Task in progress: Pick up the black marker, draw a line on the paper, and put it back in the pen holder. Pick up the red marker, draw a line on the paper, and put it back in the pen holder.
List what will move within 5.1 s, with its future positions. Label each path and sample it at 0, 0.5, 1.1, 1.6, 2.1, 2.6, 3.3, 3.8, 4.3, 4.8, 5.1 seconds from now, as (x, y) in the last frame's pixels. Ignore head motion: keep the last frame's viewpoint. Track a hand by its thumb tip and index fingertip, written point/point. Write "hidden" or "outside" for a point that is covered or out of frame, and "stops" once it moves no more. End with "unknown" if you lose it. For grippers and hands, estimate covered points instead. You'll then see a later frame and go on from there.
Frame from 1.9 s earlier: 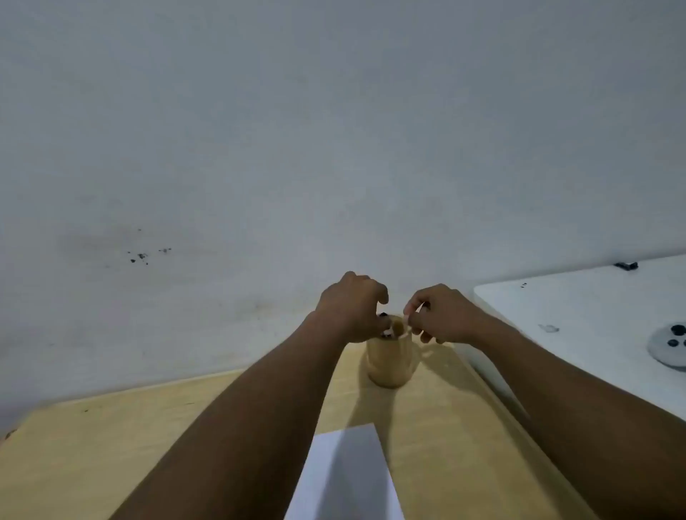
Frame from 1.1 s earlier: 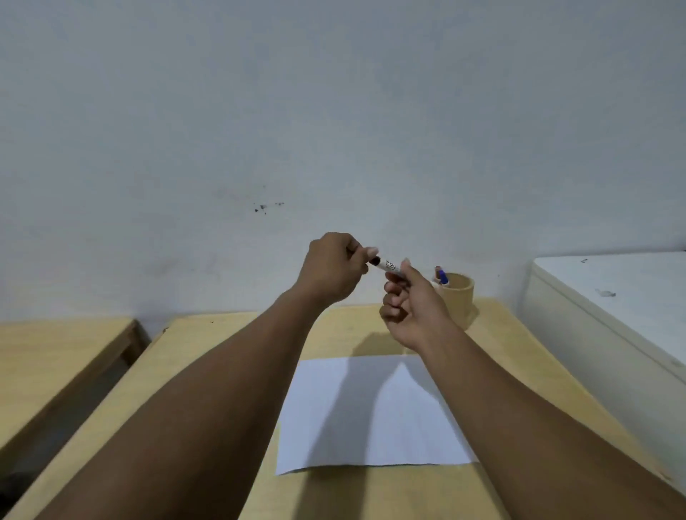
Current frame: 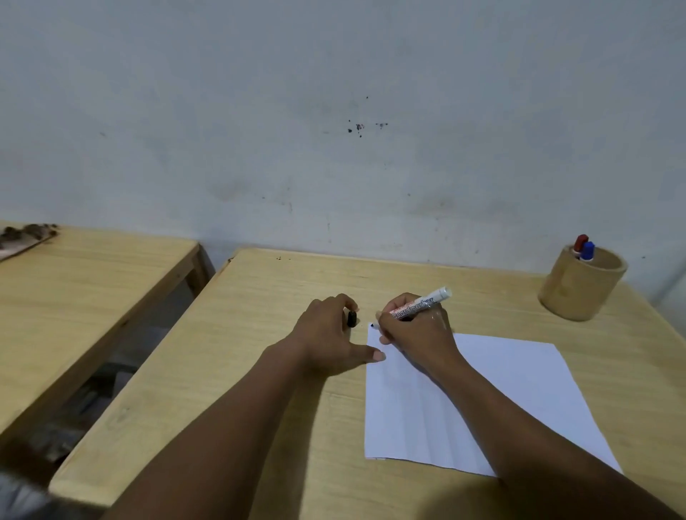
black marker: (413, 307) (408, 309) (444, 288) (541, 243) (605, 241) (617, 236) (615, 256) stops
red marker: (579, 246) (579, 246) (579, 246) (579, 246) (579, 246) (579, 246) (582, 232) (481, 224) (414, 303) (408, 308) (427, 296)
black marker cap: (352, 318) (350, 319) (348, 313) (471, 239) (541, 233) (604, 206) (621, 251) stops
red marker cap: (580, 242) (580, 242) (580, 242) (580, 242) (580, 242) (580, 242) (571, 206) (402, 209) (347, 316) (348, 322) (347, 313)
left hand: (384, 356)/(357, 313) (384, 356)/(359, 307) (358, 317)/(357, 321) (467, 236)/(468, 242) (540, 225)/(534, 238) (611, 210)/(600, 212) (594, 207)/(572, 216) (400, 203)/(404, 225) (354, 329)/(346, 328) (373, 351)/(350, 320) (360, 326)/(348, 321)
right hand: (384, 319)/(386, 321) (376, 317)/(383, 324) (408, 283)/(410, 290) (506, 237)/(500, 242) (570, 222)/(550, 239) (676, 251)/(663, 271) (602, 250)/(588, 272) (457, 214)/(463, 219) (394, 309)/(391, 312) (386, 315)/(386, 321) (403, 299)/(400, 306)

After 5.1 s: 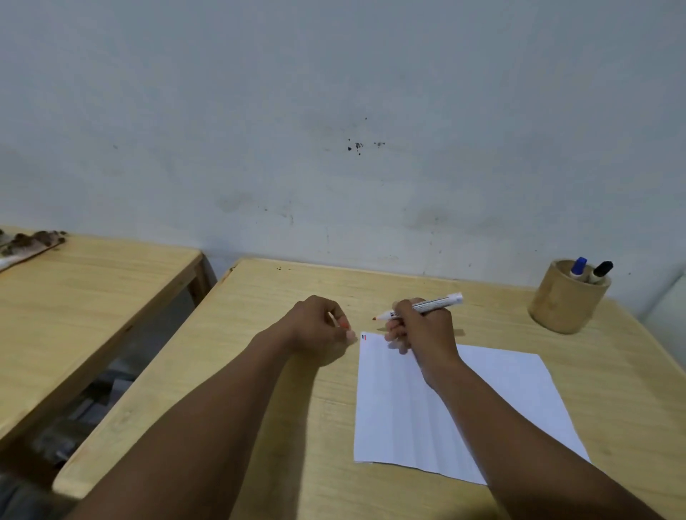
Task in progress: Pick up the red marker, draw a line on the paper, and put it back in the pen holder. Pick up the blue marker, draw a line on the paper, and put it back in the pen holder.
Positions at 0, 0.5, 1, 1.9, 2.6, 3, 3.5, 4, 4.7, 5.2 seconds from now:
red marker: (420, 308) (545, 260) (614, 271) (587, 250) (572, 267) stops
blue marker: (577, 269) (577, 269) (577, 269) (577, 269) (577, 269) (585, 261) (498, 234) (416, 313) (406, 324) (508, 273)
red marker cap: (343, 323) (462, 247) (534, 263) (530, 250) (573, 264) stops
blue marker cap: (579, 265) (579, 265) (579, 265) (579, 265) (579, 265) (585, 247) (448, 217) (341, 332) (340, 326) (423, 270)
left hand: (355, 336)/(344, 330) (460, 247)/(463, 250) (532, 262)/(534, 266) (536, 246)/(534, 256) (577, 252)/(577, 242) (596, 250)/(583, 250) (449, 213)/(445, 227) (344, 346)/(345, 342) (350, 336)/(345, 335) (417, 271)/(422, 274)
right hand: (397, 310)/(394, 317) (521, 250)/(518, 255) (586, 258)/(580, 265) (557, 232)/(548, 252) (627, 248)/(605, 281) (615, 268)/(588, 294) (478, 219)/(468, 229) (393, 317)/(392, 321) (378, 331)/(380, 336) (473, 260)/(470, 270)

